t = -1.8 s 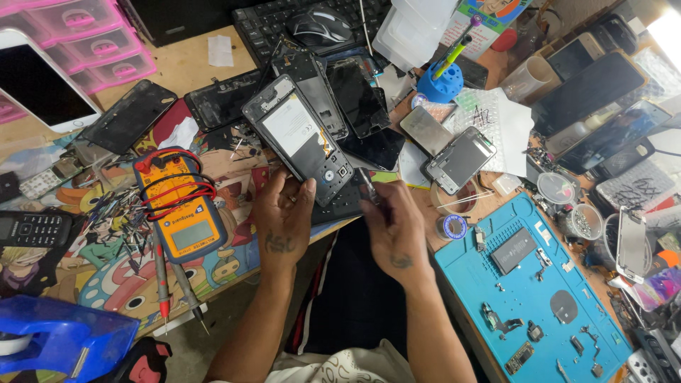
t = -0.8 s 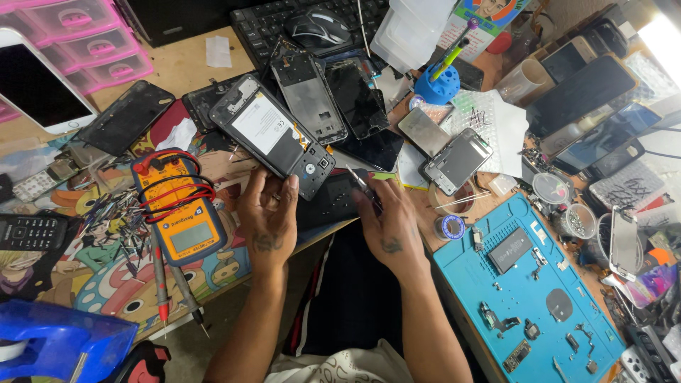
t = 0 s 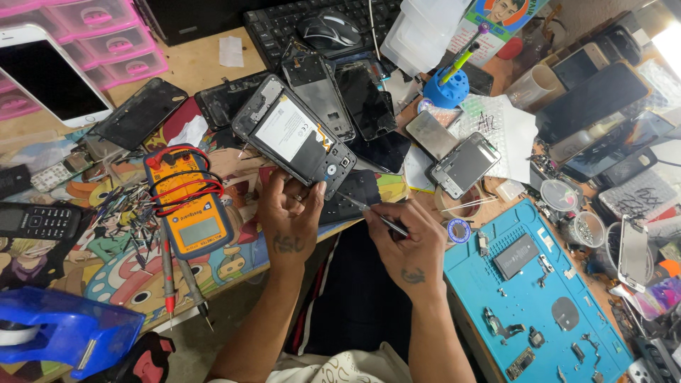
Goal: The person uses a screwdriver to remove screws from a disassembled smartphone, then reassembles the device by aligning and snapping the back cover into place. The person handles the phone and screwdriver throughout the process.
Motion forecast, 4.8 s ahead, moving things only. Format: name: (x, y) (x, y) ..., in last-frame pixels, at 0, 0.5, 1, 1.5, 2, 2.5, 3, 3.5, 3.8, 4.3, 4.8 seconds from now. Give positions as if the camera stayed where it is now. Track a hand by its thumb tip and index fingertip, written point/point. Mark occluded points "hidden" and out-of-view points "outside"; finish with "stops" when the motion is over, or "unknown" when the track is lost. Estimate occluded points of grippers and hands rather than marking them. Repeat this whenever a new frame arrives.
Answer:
opened smartphone with white label: (294, 137) (301, 141) (314, 147) (310, 139) (312, 136) (297, 135) (295, 145) (349, 176) (345, 178) (315, 153) (283, 172)
precision screwdriver with red cap: (378, 216) (380, 218) (385, 213) (382, 213) (389, 211) (387, 210) (400, 214) (400, 220) (398, 221) (414, 193) (385, 221)
left hand: (320, 184)/(306, 164) (326, 188)/(315, 166) (336, 188)/(329, 175) (336, 184)/(325, 166) (336, 179)/(326, 167) (325, 178)/(312, 165) (304, 180)/(293, 161) (324, 183)/(342, 178) (322, 183)/(335, 182) (318, 182)/(315, 161) (321, 183)/(317, 186)
right hand: (369, 215)/(376, 209) (372, 213)/(378, 205) (384, 219)/(386, 195) (383, 218)/(383, 208) (387, 218)/(391, 186) (379, 216)/(381, 205) (389, 221)/(389, 205) (392, 224)/(392, 208) (393, 227)/(392, 212) (410, 202)/(411, 190) (379, 224)/(385, 214)

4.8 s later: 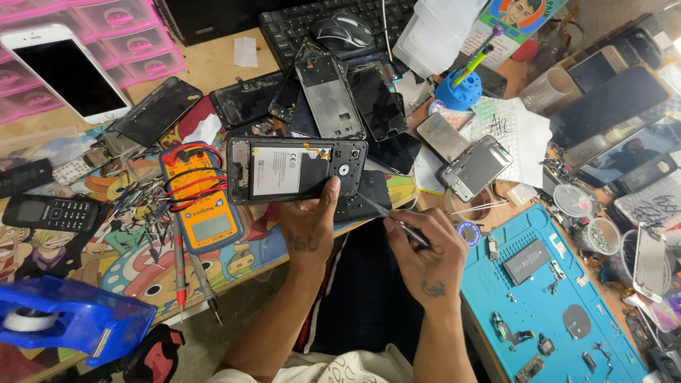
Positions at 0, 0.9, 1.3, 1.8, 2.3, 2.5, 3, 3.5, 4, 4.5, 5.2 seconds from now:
opened smartphone with white label: (297, 170) (315, 189) (313, 187) (314, 180) (299, 175) (337, 194) (341, 190) (318, 166) (323, 171) (343, 183) (338, 182)
precision screwdriver with red cap: (397, 221) (393, 216) (392, 217) (396, 216) (406, 216) (403, 219) (410, 220) (430, 219) (403, 222) (404, 219) (404, 216)
left hand: (334, 182)/(329, 185) (349, 190)/(339, 180) (347, 189)/(327, 171) (347, 186)/(328, 169) (305, 182)/(308, 178) (337, 199)/(339, 184) (340, 181)/(350, 177) (318, 165)/(333, 173) (334, 183)/(342, 176) (350, 205)/(352, 189) (349, 194)/(346, 181)
right hand: (390, 225)/(397, 214) (394, 224)/(397, 199) (383, 223)/(395, 203) (391, 225)/(389, 207) (396, 223)/(394, 205) (393, 225)/(392, 206) (400, 230)/(399, 209) (423, 213)/(428, 206) (394, 221)/(403, 213) (401, 219)/(403, 212) (394, 227)/(415, 189)

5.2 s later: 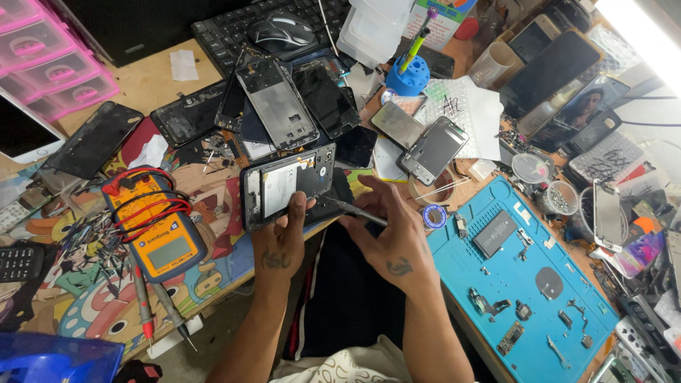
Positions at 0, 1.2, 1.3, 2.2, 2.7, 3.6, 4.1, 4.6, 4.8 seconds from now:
opened smartphone with white label: (288, 186) (279, 175) (279, 172) (274, 171) (304, 199) (316, 179) (282, 186) (258, 175) (259, 174)
precision screwdriver with red cap: (355, 211) (359, 212) (360, 213) (376, 214) (394, 186) (394, 194) (364, 216) (353, 205) (368, 222)
left hand: (300, 197)/(297, 184) (276, 184)/(296, 177) (277, 181)/(298, 174) (270, 181)/(286, 170) (307, 216)/(313, 201) (291, 236)/(293, 181) (319, 211)/(304, 190) (294, 201)/(289, 188) (294, 200)/(287, 184)
right hand: (348, 223)/(362, 182) (353, 218)/(352, 203) (353, 218)/(354, 203) (370, 214)/(374, 204) (379, 195)/(384, 184) (369, 190)/(374, 164) (330, 216)/(351, 179) (360, 223)/(358, 200) (363, 226)/(369, 211)

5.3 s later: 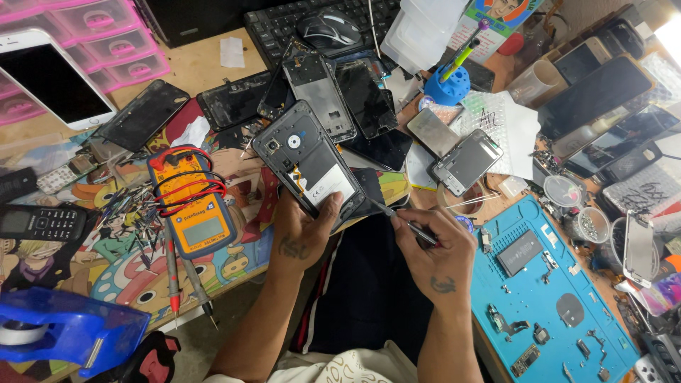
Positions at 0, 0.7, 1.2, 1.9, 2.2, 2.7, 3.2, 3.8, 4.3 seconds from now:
opened smartphone with white label: (309, 162) (319, 168) (321, 167) (323, 163) (319, 160) (310, 155) (336, 180) (321, 165) (316, 164)
precision screwdriver with red cap: (405, 223) (403, 219) (399, 219) (396, 214) (395, 212) (400, 215) (400, 216) (411, 223) (396, 228)
left hand: (335, 196)/(326, 179) (343, 199)/(339, 193) (342, 197)/(337, 189) (342, 191)/(334, 180) (339, 189)/(327, 175) (331, 186)/(322, 170) (339, 193)/(341, 203) (330, 178)/(330, 174) (327, 181)/(327, 180)
right hand: (397, 220)/(403, 212) (394, 215)/(397, 204) (391, 223)/(389, 205) (397, 214)/(393, 204) (393, 214)/(393, 211) (391, 219)/(396, 208) (394, 223)/(394, 210) (406, 223)/(414, 210) (389, 230)/(398, 222)

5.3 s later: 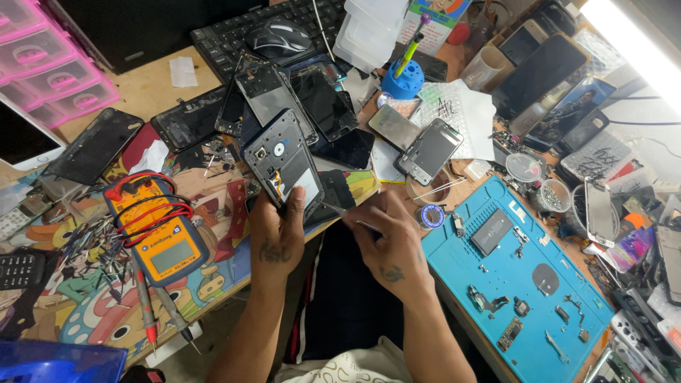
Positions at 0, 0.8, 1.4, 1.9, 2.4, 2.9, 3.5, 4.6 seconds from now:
opened smartphone with white label: (284, 166) (280, 161) (270, 160) (252, 167) (266, 170) (256, 164) (248, 165) (241, 169)
precision screwdriver with red cap: (352, 217) (352, 217) (357, 215) (343, 192) (324, 197) (313, 192) (317, 182) (355, 215)
left hand: (298, 188)/(297, 177) (294, 183)/(293, 169) (283, 181)/(283, 172) (270, 181)/(276, 186) (290, 191)/(281, 176) (279, 181)/(274, 166) (271, 179)/(269, 169) (263, 188)/(260, 179)
right hand: (349, 222)/(346, 208) (346, 223)/(346, 197) (348, 220)/(347, 205) (342, 208)/(341, 188) (321, 201)/(324, 190) (314, 199)/(315, 183) (312, 189)/(318, 185) (342, 214)/(344, 202)

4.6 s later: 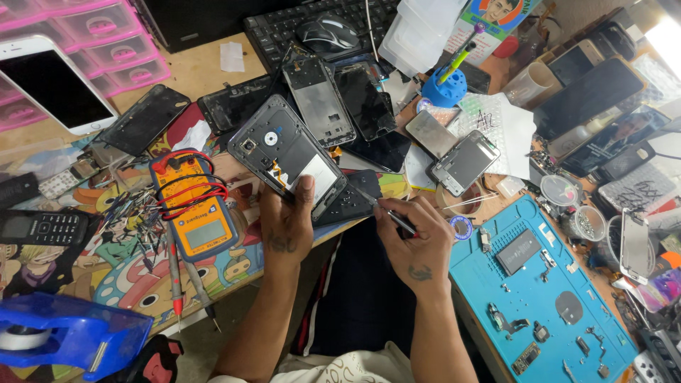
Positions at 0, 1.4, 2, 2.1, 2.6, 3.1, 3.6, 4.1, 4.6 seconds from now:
opened smartphone with white label: (287, 156) (311, 157) (308, 157) (305, 157) (329, 174) (335, 182) (323, 170) (311, 164) (304, 157)
precision screwdriver with red cap: (393, 215) (394, 208) (394, 210) (395, 210) (403, 212) (409, 224) (409, 226) stops
left hand: (306, 178)/(303, 168) (329, 181)/(327, 179) (326, 179)/(324, 185) (323, 179)/(322, 182) (334, 193)/(334, 190) (340, 193)/(340, 186) (331, 184)/(330, 191) (320, 178)/(322, 176) (319, 174)/(316, 156)
right hand: (379, 212)/(383, 201) (385, 216)/(402, 191) (384, 218)/(404, 187) (387, 209)/(394, 197) (396, 214)/(401, 203) (405, 225)/(409, 213) outside/(400, 348) outside/(415, 374) (400, 226)/(403, 218)

